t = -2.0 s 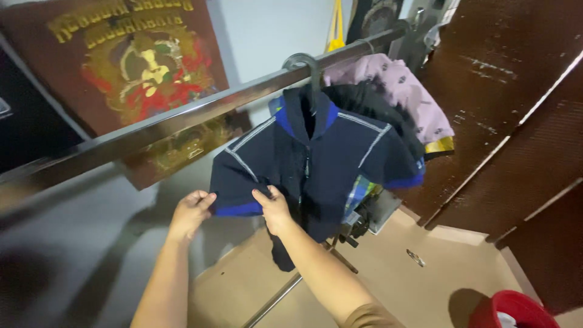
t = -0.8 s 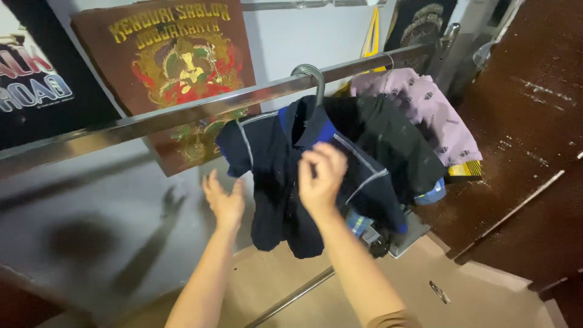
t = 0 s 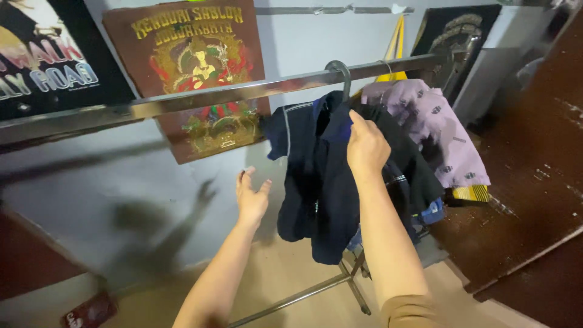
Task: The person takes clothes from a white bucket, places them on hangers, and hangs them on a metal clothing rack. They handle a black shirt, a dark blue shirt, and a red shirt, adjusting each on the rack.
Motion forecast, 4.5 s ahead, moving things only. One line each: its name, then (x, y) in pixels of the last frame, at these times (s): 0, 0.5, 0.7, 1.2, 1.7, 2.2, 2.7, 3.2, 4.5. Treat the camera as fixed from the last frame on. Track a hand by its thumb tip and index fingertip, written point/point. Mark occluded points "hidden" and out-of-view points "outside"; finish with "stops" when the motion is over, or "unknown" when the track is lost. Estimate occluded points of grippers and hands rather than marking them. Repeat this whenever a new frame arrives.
navy shirt with blue trim: (326, 178) (301, 274) stops
left hand: (268, 182)/(254, 170) (243, 202)/(246, 198) (222, 225)/(228, 219) (176, 277)/(190, 278) outside outside outside outside outside
right hand: (353, 126)/(350, 113) (295, 173)/(293, 174) (271, 196)/(269, 197) (215, 236)/(213, 237) outside outside outside outside (105, 244)/(108, 238)

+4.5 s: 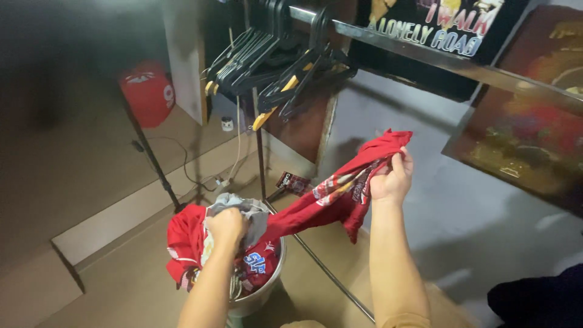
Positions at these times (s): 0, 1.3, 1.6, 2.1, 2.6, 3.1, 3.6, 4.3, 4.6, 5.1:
small red printed T-shirt: (342, 190) (323, 212) (322, 230) (325, 215) (345, 250) (328, 238) (346, 223) (348, 234) (358, 191) (325, 217)
grey patterned garment: (239, 221) (229, 233) stops
left hand: (240, 216)/(240, 219) (316, 191)/(315, 182) (312, 194)/(310, 186) (304, 199)/(296, 191) (337, 202)/(334, 200) (320, 206)/(323, 202) (331, 193)/(338, 183) (317, 202)/(321, 197) (332, 192)/(334, 188) (297, 189)/(291, 168)
right hand: (397, 152)/(402, 150) (355, 192)/(351, 195) (333, 223)/(323, 215) (368, 182)/(366, 183) (339, 196)/(338, 196) (348, 210)/(348, 204) (352, 200)/(351, 190) (384, 206)/(370, 194) (383, 195)/(378, 183) (333, 185)/(345, 167)

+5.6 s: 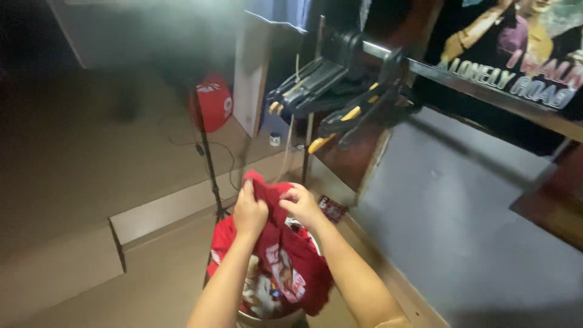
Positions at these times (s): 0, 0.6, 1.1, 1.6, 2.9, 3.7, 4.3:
thin wire hanger: hidden hidden hidden hidden (360, 114) (360, 99) (353, 102)
bunch of black plastic hangers: (323, 84) (323, 84) (320, 78) (334, 81) (385, 114) (386, 109) (375, 109)
thin dark hanger: hidden hidden hidden hidden (362, 102) (357, 96) (348, 95)
left hand: (259, 202)/(252, 181) (252, 212)/(256, 216) (245, 178)/(250, 176) (247, 181)/(251, 178) (342, 148)/(342, 140) (339, 132)/(340, 133) (329, 128)/(331, 132)
right hand: (281, 200)/(281, 194) (279, 130)/(286, 126) (294, 117)/(291, 111) (318, 120)/(312, 109) (361, 159)/(351, 157) (371, 156)/(368, 152) (366, 143)/(373, 142)

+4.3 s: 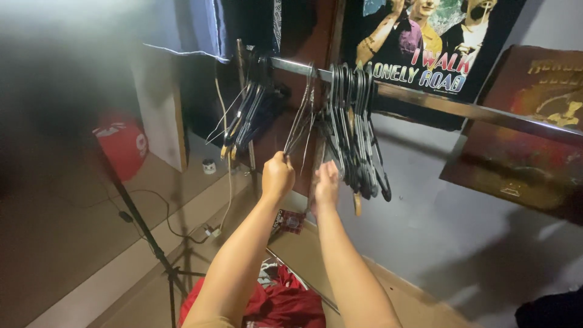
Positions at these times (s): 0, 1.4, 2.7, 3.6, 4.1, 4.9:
small red printed T-shirt: (287, 305) (287, 305) (287, 305) (291, 307) (348, 284) (376, 305)
thin wire hanger: (302, 126) (296, 165) (287, 247) (354, 252) (417, 253) (427, 256)
thin dark hanger: (297, 120) (282, 118) stops
left hand: (286, 158)/(288, 161) (286, 177)/(276, 175) (250, 301)/(233, 302) (279, 252)/(278, 242) (374, 252)/(383, 245) (425, 284)/(417, 271)
right hand: (325, 163)/(330, 159) (291, 209)/(291, 204) (297, 260)/(289, 255) (365, 249)/(361, 247) (418, 255)/(408, 252) (419, 258)/(415, 251)

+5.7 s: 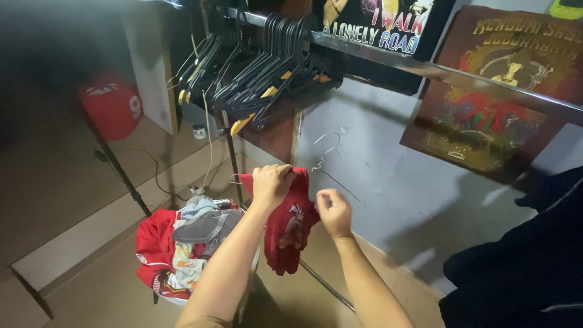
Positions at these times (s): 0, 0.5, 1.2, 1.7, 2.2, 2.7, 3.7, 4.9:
small red printed T-shirt: (288, 221) (285, 229) (293, 232) (284, 224) (276, 215) (289, 218) (300, 231) (301, 239)
thin wire hanger: (317, 169) (318, 178) (310, 176) (294, 162) (272, 162) (267, 172) (326, 179) (347, 187)
left hand: (294, 176)/(292, 171) (294, 182)/(293, 178) (305, 184)/(305, 181) (286, 170)/(286, 165) (265, 171)/(266, 166) (259, 180)/(260, 176) (271, 183)/(273, 185) (279, 186)/(281, 184)
right hand: (317, 194)/(319, 195) (304, 187)/(309, 180) (321, 187)/(322, 181) (304, 210)/(305, 207) (320, 206)/(319, 199) (344, 194)/(342, 189) (319, 183)/(324, 191) (343, 190)/(338, 190)

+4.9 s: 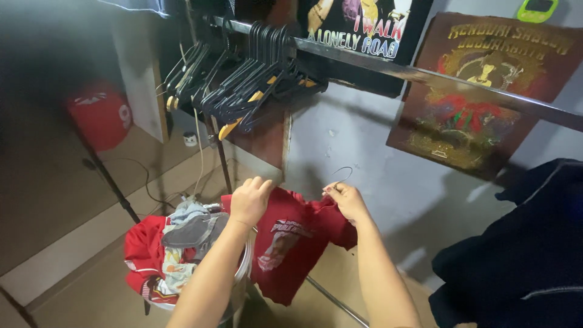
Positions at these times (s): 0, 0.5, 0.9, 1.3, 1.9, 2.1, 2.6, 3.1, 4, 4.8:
small red printed T-shirt: (290, 239) (295, 232) (296, 230) (294, 240) (282, 224) (284, 221) (283, 220) (277, 222) (300, 242) (317, 217)
thin wire hanger: (332, 186) (314, 190) (308, 188) (304, 188) (283, 173) (285, 174) (279, 166) (244, 166) (309, 194) hidden
left hand: (267, 187)/(268, 185) (283, 188)/(286, 177) (301, 192)/(300, 195) (292, 198)/(296, 195) (276, 180)/(279, 179) (278, 180)/(280, 180) (273, 174)/(274, 173) (254, 178)/(256, 176) (265, 228)/(264, 226) (277, 216)/(286, 209)
right hand: (329, 189)/(324, 189) (321, 182)/(317, 185) (328, 185)/(321, 189) (327, 197)/(329, 202) (345, 202)/(339, 191) (353, 195)/(349, 188) (359, 200)/(358, 200) (391, 199)/(400, 197) (337, 201)/(330, 198) (355, 214)/(347, 213)

